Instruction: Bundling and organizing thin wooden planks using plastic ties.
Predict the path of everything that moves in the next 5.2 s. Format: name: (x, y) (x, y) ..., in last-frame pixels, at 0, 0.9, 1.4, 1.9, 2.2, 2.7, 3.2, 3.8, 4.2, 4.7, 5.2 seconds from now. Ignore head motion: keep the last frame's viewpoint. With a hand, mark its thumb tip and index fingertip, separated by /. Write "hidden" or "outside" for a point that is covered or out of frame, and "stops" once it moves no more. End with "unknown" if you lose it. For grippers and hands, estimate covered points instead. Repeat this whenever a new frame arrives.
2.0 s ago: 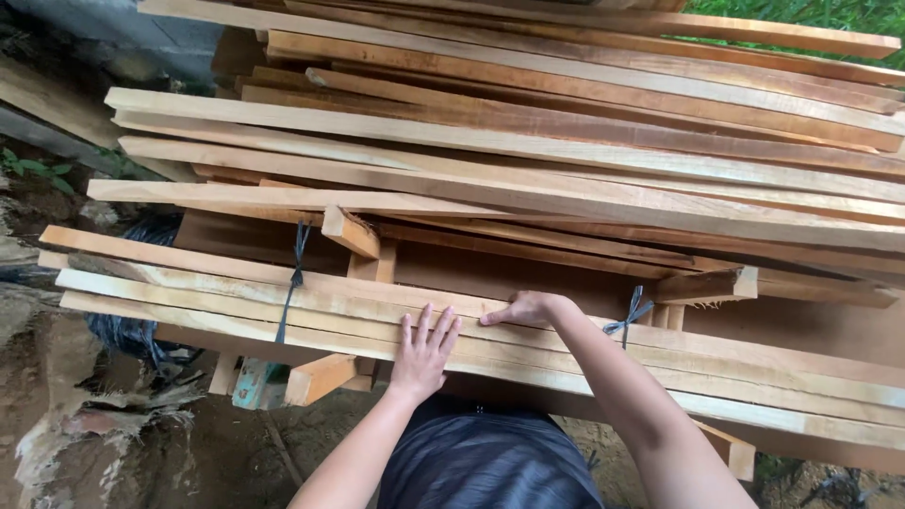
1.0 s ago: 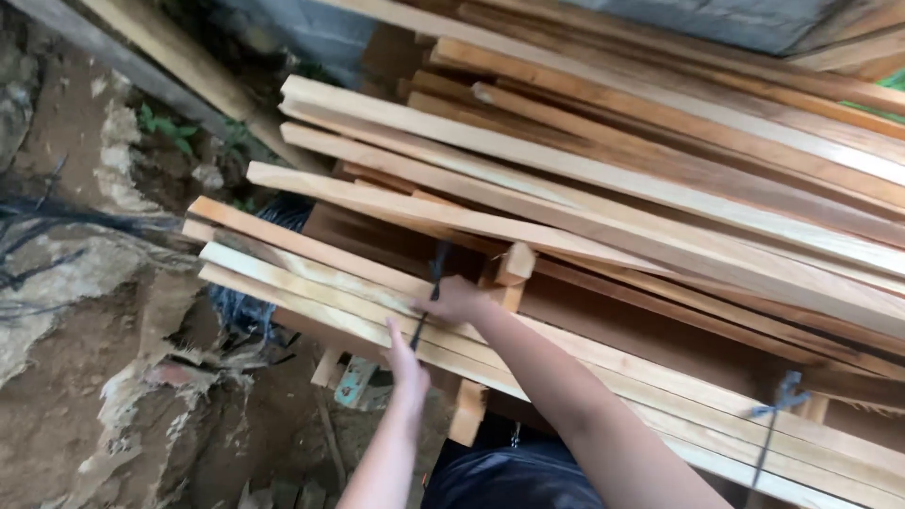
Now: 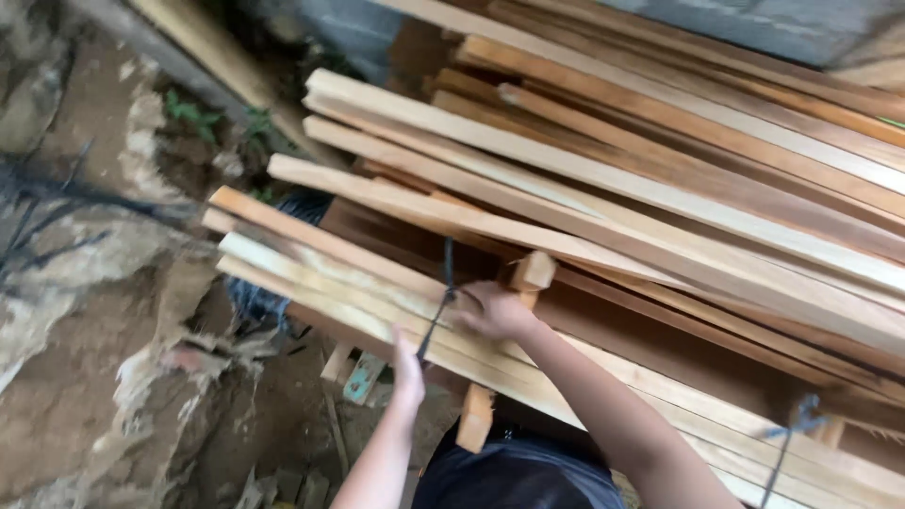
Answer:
tied bundle of thin wooden planks: (566, 379) (600, 407) (607, 413) (614, 447) (650, 468) (671, 465) (766, 496) (726, 471) (747, 502) (658, 460) (659, 453)
left hand: (396, 313)/(404, 331) (577, 428)/(573, 421) (568, 433)/(565, 416) outside (719, 505)/(729, 506) (902, 501)/(837, 478) outside/(844, 480) outside/(834, 486) outside/(765, 440) (602, 458)/(628, 414) (603, 452)/(629, 417)
right hand: (460, 315)/(469, 292) (639, 399)/(649, 393) (644, 455)/(678, 413) (636, 486)/(674, 441) (670, 485)/(691, 459) outside outside outside outside outside/(709, 448) (684, 505)/(704, 453)

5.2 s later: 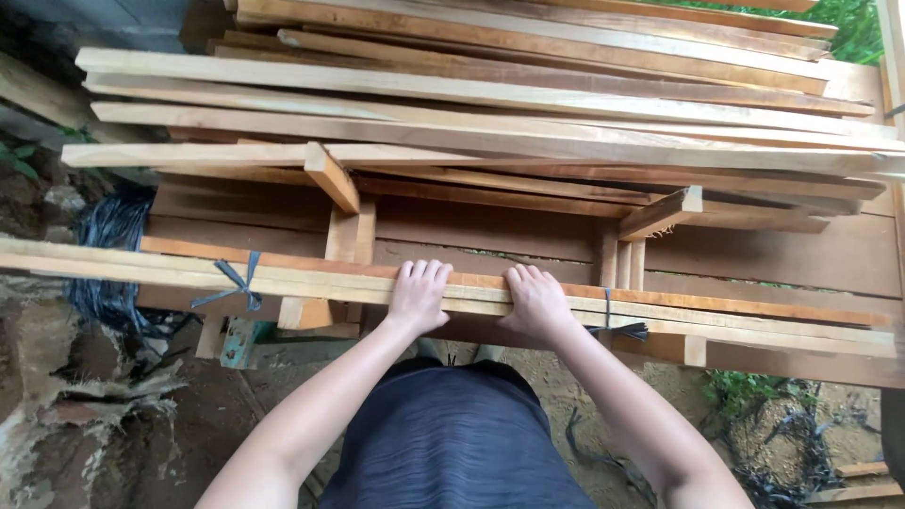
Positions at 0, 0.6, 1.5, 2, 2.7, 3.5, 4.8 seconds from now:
tied bundle of thin wooden planks: (474, 291) (404, 280) (370, 273) (413, 282) (442, 283) (468, 241) (488, 246)
left hand: (437, 311)/(446, 272) (212, 252)/(174, 249) (207, 257)/(254, 257) (344, 332)/(353, 337) (419, 256)/(437, 274) (432, 227)/(451, 265) (595, 231)/(567, 222)
right hand: (501, 324)/(508, 278) (299, 268)/(315, 255) (253, 264)/(276, 264) (415, 238)/(435, 251) (445, 255)/(462, 282) (466, 210)/(488, 211) (647, 260)/(611, 274)

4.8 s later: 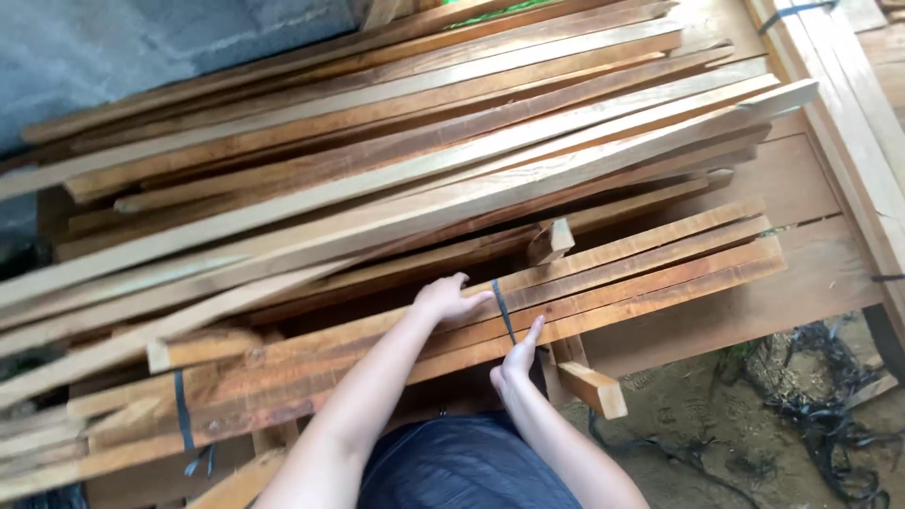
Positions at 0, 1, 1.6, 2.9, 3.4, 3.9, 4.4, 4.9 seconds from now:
tied bundle of thin wooden planks: (382, 353) (386, 331) (327, 368) (321, 382) (336, 409) (350, 432) (357, 437) (440, 413)
left hand: (488, 292)/(466, 281) (494, 305)/(479, 270) (315, 406)/(328, 412) (268, 401)/(302, 404) (275, 433)/(303, 443) (362, 473)/(369, 486) (364, 380)/(364, 391) (584, 331)/(550, 337)
right hand: (545, 312)/(525, 321) (550, 287)/(529, 308) (352, 371)/(355, 353) (316, 387)/(349, 336) (338, 426)/(354, 370) (367, 437)/(365, 402) (390, 429)/(390, 420) (592, 369)/(573, 368)

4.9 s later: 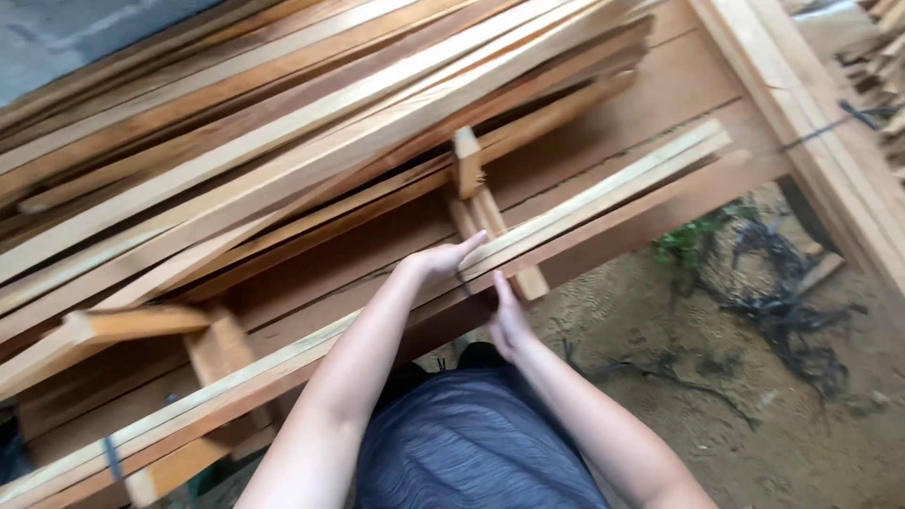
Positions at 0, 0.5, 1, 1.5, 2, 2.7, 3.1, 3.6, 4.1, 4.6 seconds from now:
tied bundle of thin wooden planks: (361, 332) (376, 333) (369, 338) (323, 349) (322, 354) (257, 387) (161, 417) (164, 416) (219, 390) (254, 374)
left hand: (490, 235)/(473, 259) (509, 232)/(482, 247) (495, 247)/(478, 261) (350, 359)/(331, 311) (336, 374)/(322, 337) (70, 447)/(51, 443) outside/(60, 489) (18, 493)/(78, 483) (156, 481)/(164, 469) (233, 387)/(284, 385)
right hand: (497, 262)/(493, 278) (508, 246)/(496, 271) (484, 258)/(482, 281) (388, 353)/(373, 300) (384, 356)/(375, 310) (191, 401)/(206, 373) (58, 470)/(115, 431) (63, 456)/(116, 427) (136, 389)/(175, 380) (292, 330)/(329, 324)

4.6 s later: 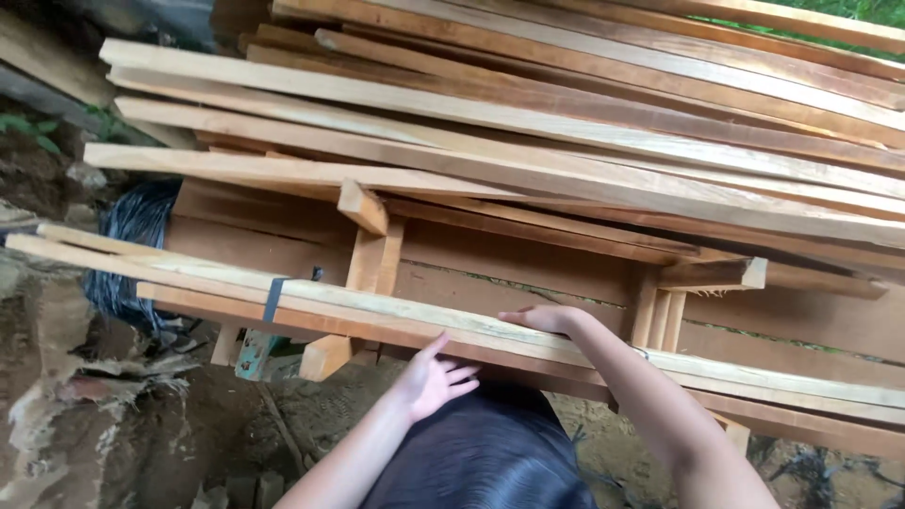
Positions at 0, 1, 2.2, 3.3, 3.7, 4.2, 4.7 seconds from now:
tied bundle of thin wooden planks: (467, 339) (471, 296) (506, 303) (553, 308) (567, 297) (558, 299) (501, 297)
left hand: (443, 337)/(454, 350) (467, 309)/(472, 316) (438, 289)/(446, 296) (651, 306)/(616, 290) (662, 301)/(614, 292) (649, 300)/(619, 284) (518, 349)/(512, 301)
right hand: (501, 317)/(513, 323) (502, 271)/(528, 282) (672, 339)/(622, 334) (687, 326)/(642, 336) (712, 324)/(650, 337) (703, 321)/(644, 334) (606, 330)/(570, 345)

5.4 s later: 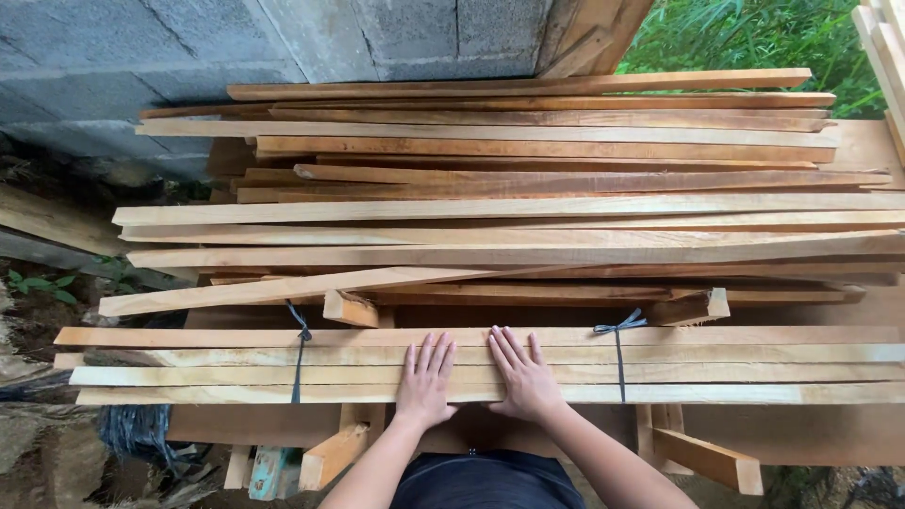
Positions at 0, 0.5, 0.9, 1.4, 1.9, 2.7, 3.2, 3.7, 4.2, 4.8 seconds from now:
tied bundle of thin wooden planks: (474, 365) (466, 370) (427, 361) (392, 352) (388, 360) (454, 360) (465, 360) (478, 360) (472, 356) (479, 363)
left hand: (455, 404)/(450, 341) (438, 379)/(425, 341) (245, 360)/(220, 392) (244, 359)/(267, 390) (259, 372)/(276, 394) (346, 449)/(359, 453) (392, 375)/(404, 383) (408, 367)/(419, 366) (402, 362)/(411, 361) (374, 368)/(380, 371)
right hand: (489, 407)/(493, 335) (434, 369)/(431, 335) (295, 367)/(297, 337) (257, 348)/(311, 331) (252, 350)/(302, 337) (513, 350)/(526, 329) (518, 348)/(532, 327) (531, 349)/(540, 328) (507, 338)/(535, 314) (510, 341)/(533, 327)

